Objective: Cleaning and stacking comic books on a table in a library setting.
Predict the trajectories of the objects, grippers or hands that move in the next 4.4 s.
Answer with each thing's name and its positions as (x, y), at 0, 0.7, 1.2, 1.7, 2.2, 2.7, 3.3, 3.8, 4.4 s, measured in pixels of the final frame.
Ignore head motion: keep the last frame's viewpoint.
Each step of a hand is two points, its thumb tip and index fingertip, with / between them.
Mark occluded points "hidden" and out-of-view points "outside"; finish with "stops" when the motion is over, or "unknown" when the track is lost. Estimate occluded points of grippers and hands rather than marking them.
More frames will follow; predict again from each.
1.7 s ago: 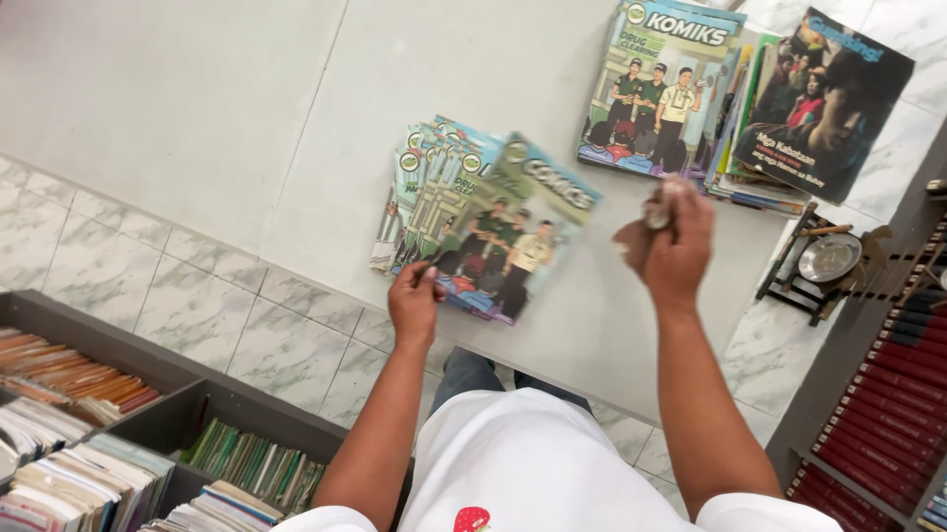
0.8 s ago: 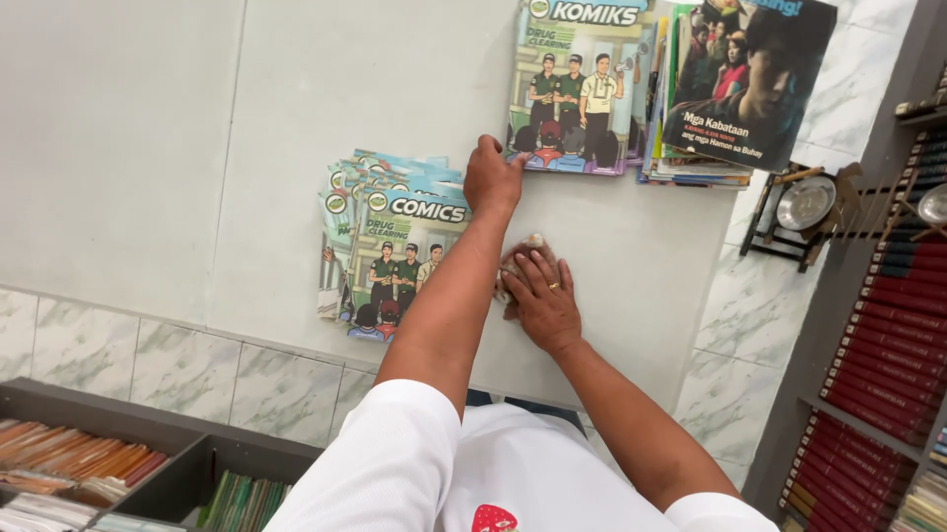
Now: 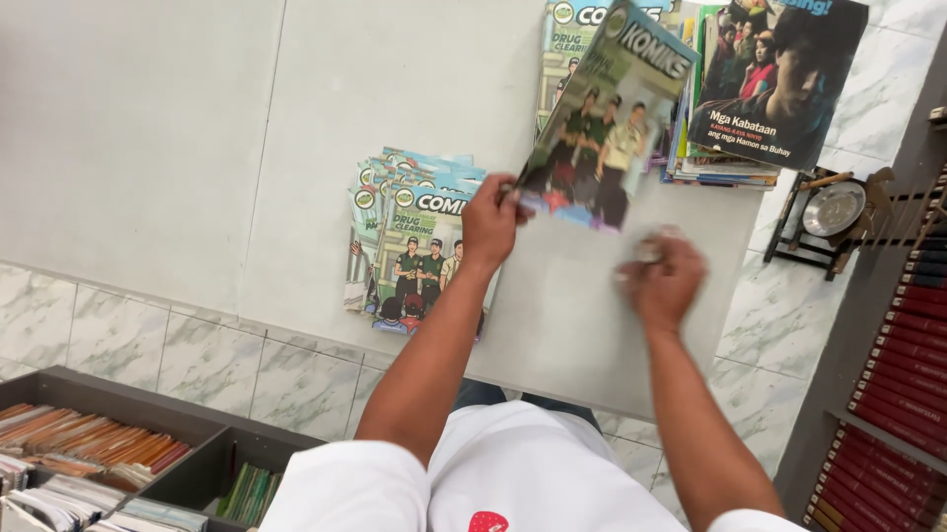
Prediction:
brown and white cleaning cloth: (645, 259) (547, 268) (557, 288) (764, 255) (922, 258) (547, 278) (568, 250) (749, 242) (664, 200)
KOMIKS Drug Clearing comic book: (608, 118) (616, 267) (617, 274) (621, 276) (711, 273) (623, 277) (626, 290) (620, 293) (531, 237)
left hand: (513, 192)/(520, 183) (529, 304)/(525, 298) (528, 304)/(528, 300) (534, 318)/(544, 297) (617, 269)/(621, 265) (528, 295)/(525, 282) (530, 305)/(542, 301) (529, 314)/(540, 295) (433, 277)/(432, 266)
right hand: (655, 250)/(645, 237) (549, 278)/(538, 261) (558, 304)/(553, 298) (775, 253)/(772, 242) outside (541, 293)/(529, 281) (561, 259)/(553, 256) (747, 242)/(752, 227) (687, 194)/(686, 163)

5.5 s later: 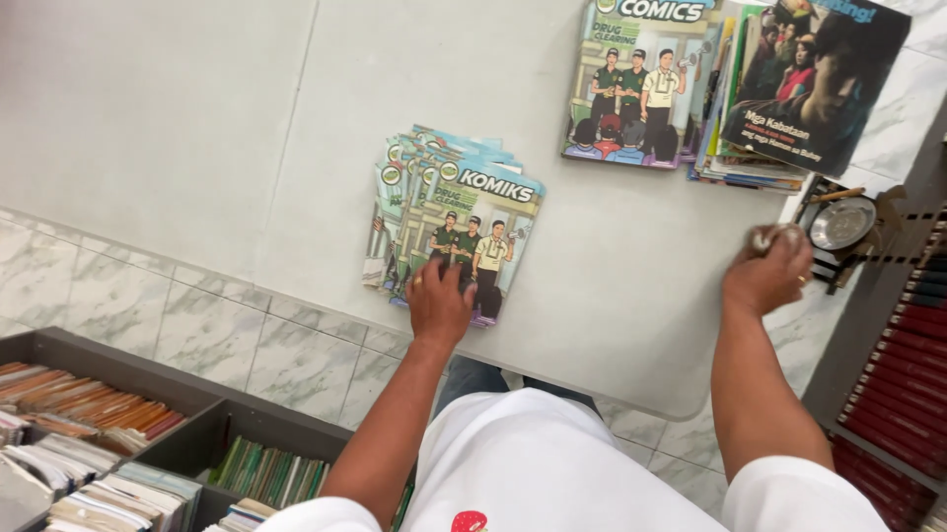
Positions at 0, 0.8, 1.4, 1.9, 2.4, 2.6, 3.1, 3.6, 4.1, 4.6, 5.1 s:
brown and white cleaning cloth: (768, 241) (663, 241) (674, 240) (605, 275) (693, 208) (645, 236) (758, 264) outside (580, 272) (736, 237) (641, 292)
COMICS Drug Clearing comic book: (633, 78) (643, 88) (654, 117) (638, 266) (629, 271) (635, 274) (639, 282) (723, 275) (654, 279) (641, 283) (648, 291)
left hand: (470, 288)/(456, 268) (595, 151)/(571, 146) (584, 189)/(577, 190) (550, 295)/(549, 289) (548, 299)/(552, 297) (546, 301)/(554, 298) (552, 305)/(558, 299) (664, 286)/(668, 283) (565, 297)/(558, 282) (558, 308)/(568, 304) (555, 306)/(567, 301)
right hand: (777, 234)/(784, 226) (648, 260)/(647, 236) (672, 250)/(661, 240) (589, 290)/(597, 272) (689, 206)/(692, 196) (652, 236)/(642, 223) (766, 258)/(753, 256) outside (566, 289)/(567, 277) (729, 236)/(736, 228) (634, 301)/(634, 286)

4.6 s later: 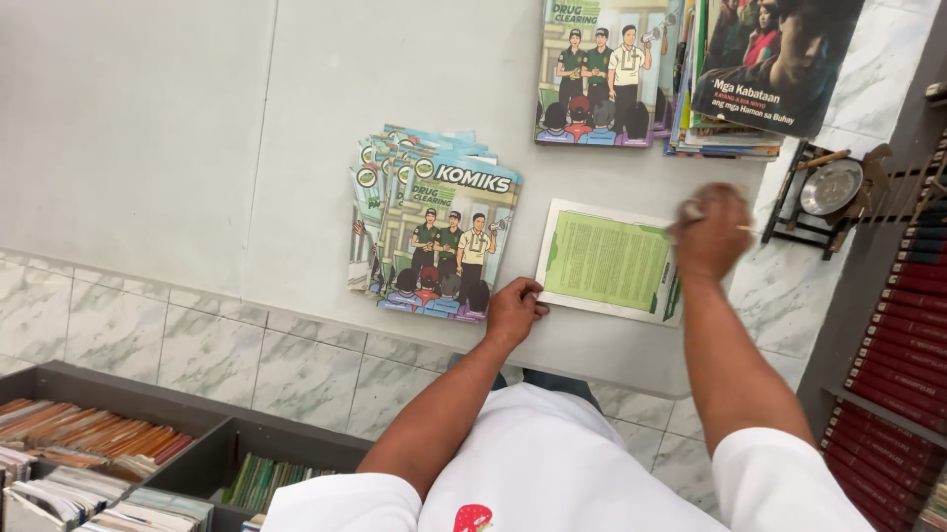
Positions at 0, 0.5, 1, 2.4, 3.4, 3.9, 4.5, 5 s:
brown and white cleaning cloth: (700, 208) (612, 272) (724, 239) (563, 223) (570, 220) (722, 220) (617, 205) (568, 287)
COMICS Drug Clearing comic book: (613, 263) (620, 271) (609, 278) (430, 241) stops
COMICS Drug Clearing comic book: (598, 64) (598, 64) (598, 64) (569, 66) (575, 65) (590, 196) (600, 272) (601, 270)
left hand: (532, 295)/(542, 290) (528, 294)/(540, 288) (543, 289)/(544, 285) (532, 148)/(498, 146) (497, 127)/(494, 127) (509, 253)/(511, 239) (516, 302)/(521, 296) (511, 306)/(523, 301)
right hand: (693, 209)/(699, 199) (606, 281)/(604, 266) (736, 244)/(742, 229) (535, 258)/(552, 234) (550, 245)/(557, 232) (710, 235)/(739, 205) (614, 214)/(611, 196) (559, 306)/(551, 288)

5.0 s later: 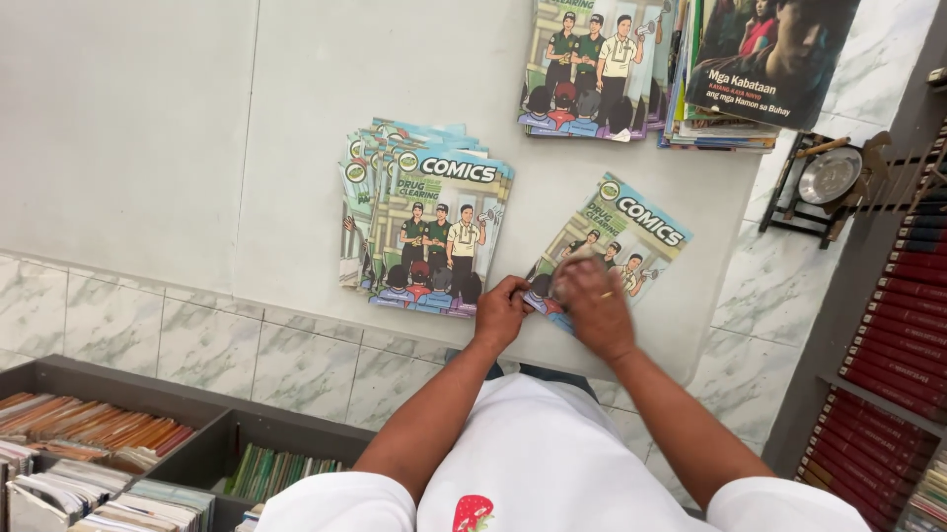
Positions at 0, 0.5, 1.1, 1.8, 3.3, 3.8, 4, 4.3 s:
brown and white cleaning cloth: (576, 275) (801, 228) (538, 236) (629, 190) (470, 204) (664, 189) (718, 199) (646, 215)
COMICS Drug Clearing comic book: (608, 257) (634, 246) (613, 242) (608, 249) (414, 234) (435, 232) stops
left hand: (517, 296)/(530, 290) (564, 274)/(569, 272) (533, 274)/(529, 262) (536, 300)/(534, 282) (401, 286)/(388, 267) (456, 272)/(446, 264) (494, 194)/(476, 178) (532, 122)/(505, 115)
right hand: (567, 294)/(558, 276) (812, 221)/(822, 196) (531, 261)/(521, 241) (617, 203)/(609, 189) (472, 231)/(459, 209) (661, 195)/(651, 176) (713, 202)/(706, 186) (624, 241)/(625, 210)

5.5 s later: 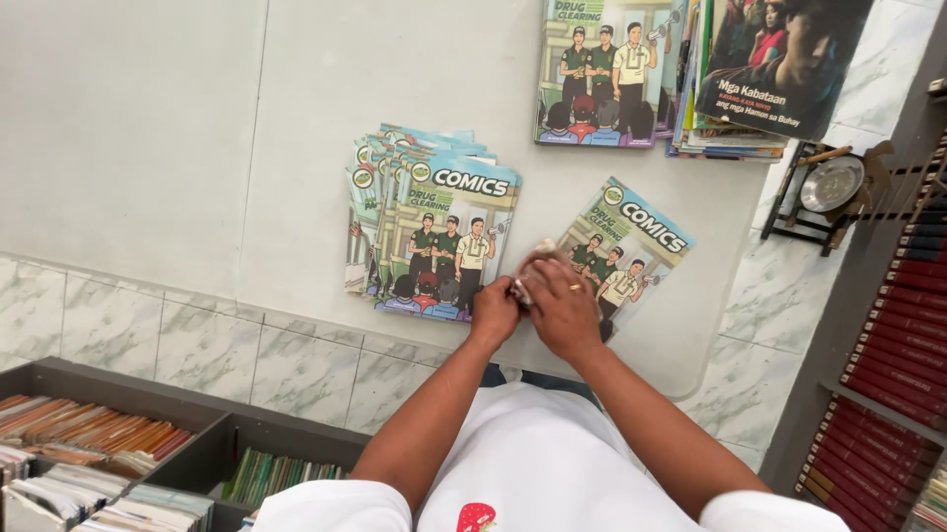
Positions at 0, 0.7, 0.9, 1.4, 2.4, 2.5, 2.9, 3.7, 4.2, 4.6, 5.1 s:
brown and white cleaning cloth: (537, 269) (574, 261) (579, 282) (824, 238) (647, 247) (727, 238) (538, 242) (683, 203) (501, 222) (633, 214) (656, 216)
COMICS Drug Clearing comic book: (614, 260) (611, 260) (611, 261) (633, 253) (613, 263) (613, 266) (616, 269) (565, 254) (444, 247) (453, 247) (460, 238)
left hand: (512, 298)/(522, 293) (520, 294)/(523, 289) (520, 297)/(526, 292) (574, 290)/(582, 286) (524, 288)/(532, 279) (526, 290)/(535, 280) (533, 292)/(537, 283) (469, 275)/(470, 270) (419, 293)/(408, 276) (465, 286)/(456, 270) (563, 144)/(541, 137)
right hand: (525, 296)/(520, 279) (562, 268)/(560, 263) (575, 302)/(562, 280) (831, 233)/(846, 210) (647, 261)/(639, 235) (737, 230)/(728, 222) (534, 269)/(521, 256) (676, 213)/(685, 186) (506, 250)/(489, 228) (622, 225)/(615, 213) (637, 240)/(636, 214)

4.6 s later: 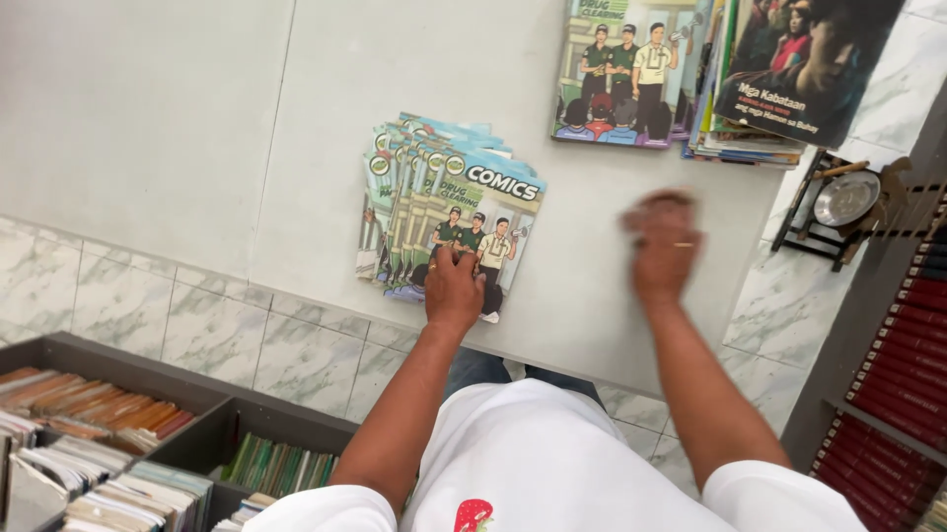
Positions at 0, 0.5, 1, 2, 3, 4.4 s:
brown and white cleaning cloth: (657, 214) (680, 218) (681, 214) (684, 215) (577, 262) (838, 250)
KOMIKS Drug Clearing comic book: (623, 61) (635, 59) (627, 68) (625, 68) (630, 256) (662, 257)
left hand: (482, 279)/(473, 262) (589, 141)/(567, 132) (590, 129)/(566, 121) (571, 126)/(564, 127) (545, 295)/(546, 282) (608, 294)/(624, 289)
right hand: (645, 225)/(638, 212) (658, 241)/(660, 215) (661, 240)/(661, 213) (664, 239)/(663, 213) (577, 282)/(565, 261) (843, 237)/(852, 221)

